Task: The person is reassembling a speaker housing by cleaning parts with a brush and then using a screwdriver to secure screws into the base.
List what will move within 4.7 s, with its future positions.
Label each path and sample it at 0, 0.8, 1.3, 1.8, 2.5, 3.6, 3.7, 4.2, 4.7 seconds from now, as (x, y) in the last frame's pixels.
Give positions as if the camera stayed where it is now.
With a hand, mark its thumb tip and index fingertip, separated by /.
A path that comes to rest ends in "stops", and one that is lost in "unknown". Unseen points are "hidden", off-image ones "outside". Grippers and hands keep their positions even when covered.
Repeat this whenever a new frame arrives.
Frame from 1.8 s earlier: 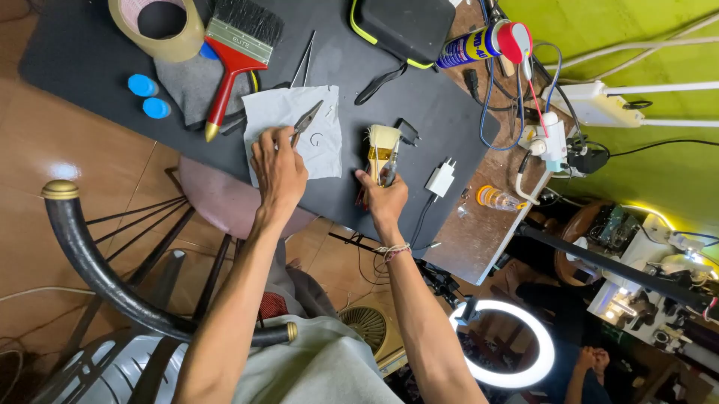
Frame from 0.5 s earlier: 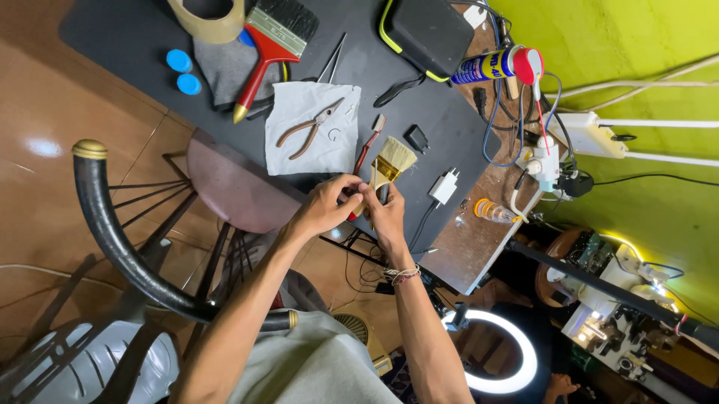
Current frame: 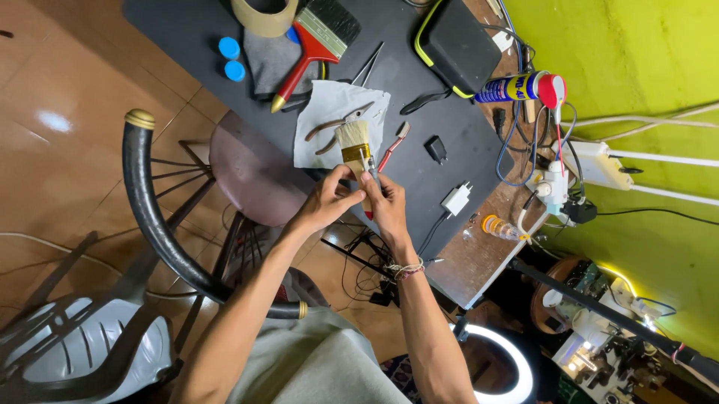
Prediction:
wooden paintbrush with pale bristles: (358, 160) (295, 233) (308, 291) (323, 236) (333, 166) (175, 394) outside outside outside
yellow-handled screwdriver: hidden (344, 277) (344, 329) (360, 258) (365, 196) (218, 399) outside outside outside
black precision screwdriver: (372, 171) (350, 249) (364, 297) (370, 235) (381, 166) (235, 378) outside outside outside
left hand: (368, 193)/(359, 180) (300, 301)/(296, 286) (319, 379)/(316, 358) (336, 299)/(329, 284) (373, 188)/(358, 190) outside outside outside outside
right hand: (366, 171)/(364, 193) (340, 302)/(333, 291) (358, 375)/(349, 362) (365, 271)/(355, 262) (376, 180)/(365, 176) outside outside outside outside

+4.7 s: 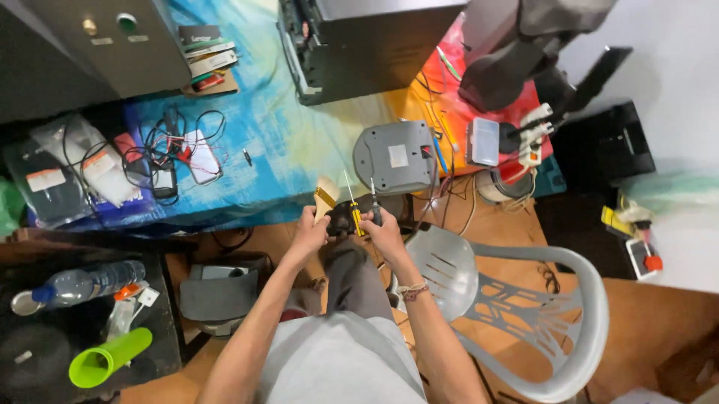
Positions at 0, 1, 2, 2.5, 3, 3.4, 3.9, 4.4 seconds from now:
wooden paintbrush with pale bristles: (324, 202) (308, 149) stops
yellow-handled screwdriver: (355, 210) (323, 144) (323, 144) (323, 144) (323, 144) (323, 144) (322, 142) (363, 141)
black precision screwdriver: (376, 208) (335, 143) stops
gray plastic chair: (472, 286) (472, 286) (414, 269) (372, 249) (358, 217) hidden hidden hidden
left hand: (325, 217)/(320, 213) (316, 196)/(307, 200) (386, 257)/(377, 260) (352, 220)/(347, 228) (359, 218)/(348, 200) (373, 201)/(370, 201) (334, 161)/(333, 156) (367, 157)/(368, 154)
right hand: (360, 222)/(368, 220) (341, 146)/(346, 147) unknown

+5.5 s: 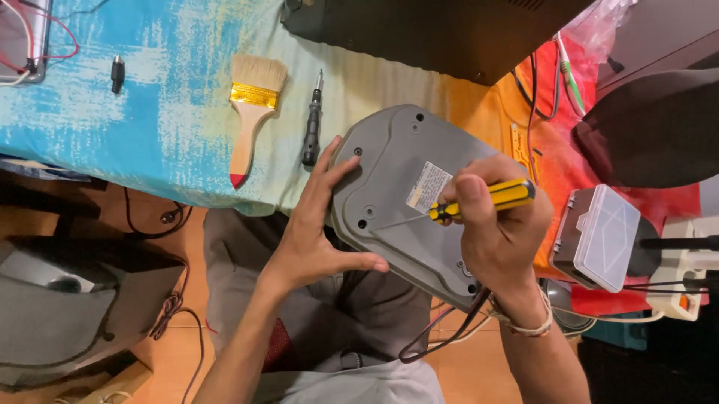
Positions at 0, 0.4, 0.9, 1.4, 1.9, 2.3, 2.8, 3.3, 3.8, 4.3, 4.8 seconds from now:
yellow-handled screwdriver: (455, 209) (452, 212) (435, 214) (439, 196) (441, 214) (465, 196) (426, 215) (394, 195) (379, 177) (411, 206) (480, 242)
gray speaker housing: (418, 200) (422, 201) (426, 199) (423, 198) (427, 199) (423, 201) (430, 198) (425, 211) (422, 214) (425, 199) (427, 194)
left hand: (387, 272)/(357, 157) (386, 268)/(360, 156) (386, 267)/(363, 156) (385, 260)/(363, 153) (384, 259)/(362, 153) (383, 258)/(361, 155) (386, 260)/(366, 161) (390, 265)/(361, 224) (381, 266)/(349, 232) (407, 275)/(363, 247) (355, 202)/(350, 183)
right hand: (470, 177)/(453, 195) (445, 193)/(445, 201) (406, 201)/(421, 204) (432, 164)/(433, 179) (427, 193)/(429, 199) (482, 160)/(467, 180) (394, 208)/(406, 210) (382, 223)/(373, 221) (348, 196)/(364, 205) (385, 220)/(398, 218) (480, 249)/(462, 235)

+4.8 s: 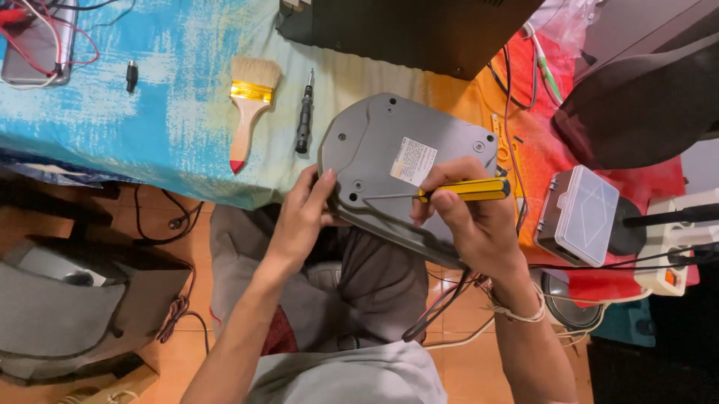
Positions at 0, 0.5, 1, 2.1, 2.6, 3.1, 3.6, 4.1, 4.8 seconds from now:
yellow-handled screwdriver: (440, 193) (488, 211) (463, 219) (438, 226) (378, 334) (364, 327) (365, 305) (398, 252) (422, 253)
gray speaker housing: (409, 174) (417, 165) (357, 109) (375, 110) (386, 111) (384, 114) (384, 125) stops
left hand: (333, 167)/(333, 160) (364, 185)/(338, 164) (328, 173)/(281, 153) (348, 165)/(320, 122) (352, 171)/(335, 133) (353, 168)/(339, 130) (348, 170)/(339, 136) (350, 183)/(338, 144) (353, 188)/(337, 146)
right hand: (437, 193)/(424, 186) (522, 208)/(488, 204) (489, 223)/(473, 212) (439, 240)/(437, 220) (381, 241)/(369, 238) (344, 316)/(352, 301) (363, 315)/(376, 309) (409, 251)/(387, 250) (415, 254)/(411, 237)

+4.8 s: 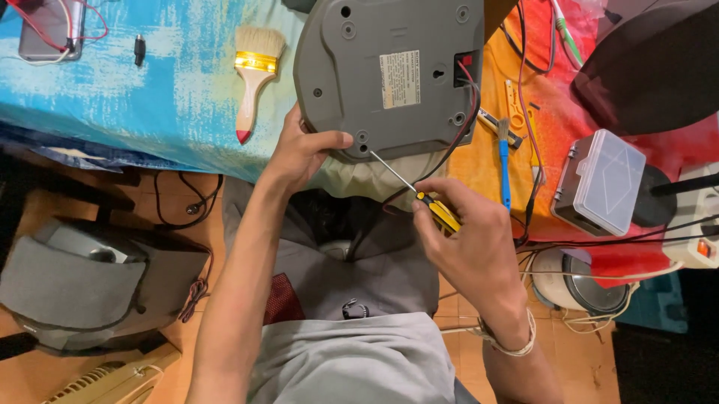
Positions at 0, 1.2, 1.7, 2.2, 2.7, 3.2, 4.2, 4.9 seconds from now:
yellow-handled screwdriver: (426, 200) (379, 160) (378, 153) (378, 150) (394, 151) (393, 145) (401, 147) (390, 146)
gray speaker housing: (389, 79) (396, 74) (392, 69) (387, 67) (382, 58) stops
left hand: (356, 144)/(340, 101) (367, 146)/(348, 100) (367, 140)/(344, 89) (361, 135)/(337, 81) (362, 132)/(335, 79) (359, 127)/(332, 79) (361, 126)/(337, 84) (360, 124)/(332, 80)
right hand: (419, 205)/(415, 187) (391, 184)/(393, 184) (384, 169)/(405, 187) (402, 173)/(413, 179) (394, 146)/(403, 133) (375, 148)/(397, 106) (396, 152)/(422, 148) (381, 151)/(391, 145)

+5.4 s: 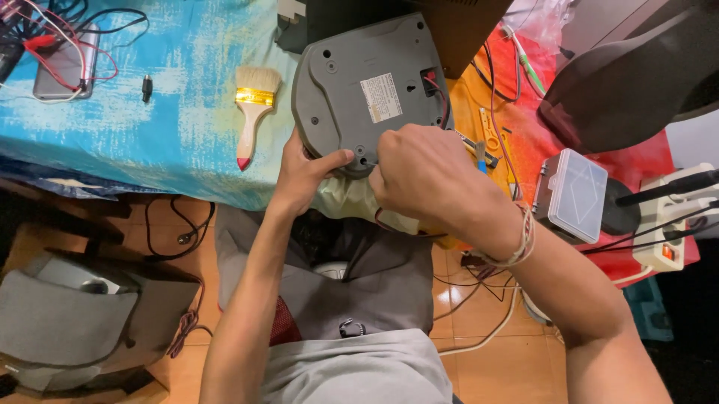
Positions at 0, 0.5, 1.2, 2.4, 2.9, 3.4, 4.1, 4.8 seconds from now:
right hand: (389, 172)/(411, 178) (400, 167)/(417, 173) (411, 183)/(416, 183) (393, 183)/(397, 181) (377, 183)/(402, 181) (393, 194)/(401, 187) (389, 189)/(396, 176) (381, 189)/(387, 183)

